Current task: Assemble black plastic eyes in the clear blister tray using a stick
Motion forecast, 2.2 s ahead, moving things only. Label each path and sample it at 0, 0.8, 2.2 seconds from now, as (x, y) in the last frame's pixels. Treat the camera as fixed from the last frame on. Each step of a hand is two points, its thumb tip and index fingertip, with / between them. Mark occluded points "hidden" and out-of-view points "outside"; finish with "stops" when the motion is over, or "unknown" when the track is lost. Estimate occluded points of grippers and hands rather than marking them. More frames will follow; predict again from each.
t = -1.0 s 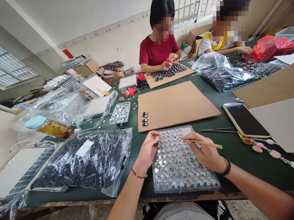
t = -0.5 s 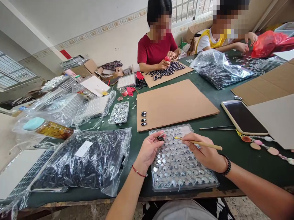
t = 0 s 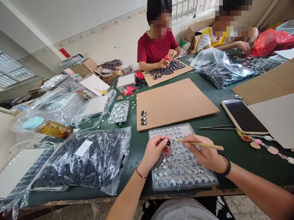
wooden stick with yellow tip: (199, 144) (190, 148) (189, 129)
left hand: (168, 140)/(170, 139) (176, 151)/(176, 144) (175, 146)/(173, 142)
right hand: (186, 144)/(183, 144) (181, 150)/(179, 151) (186, 128)/(183, 133)

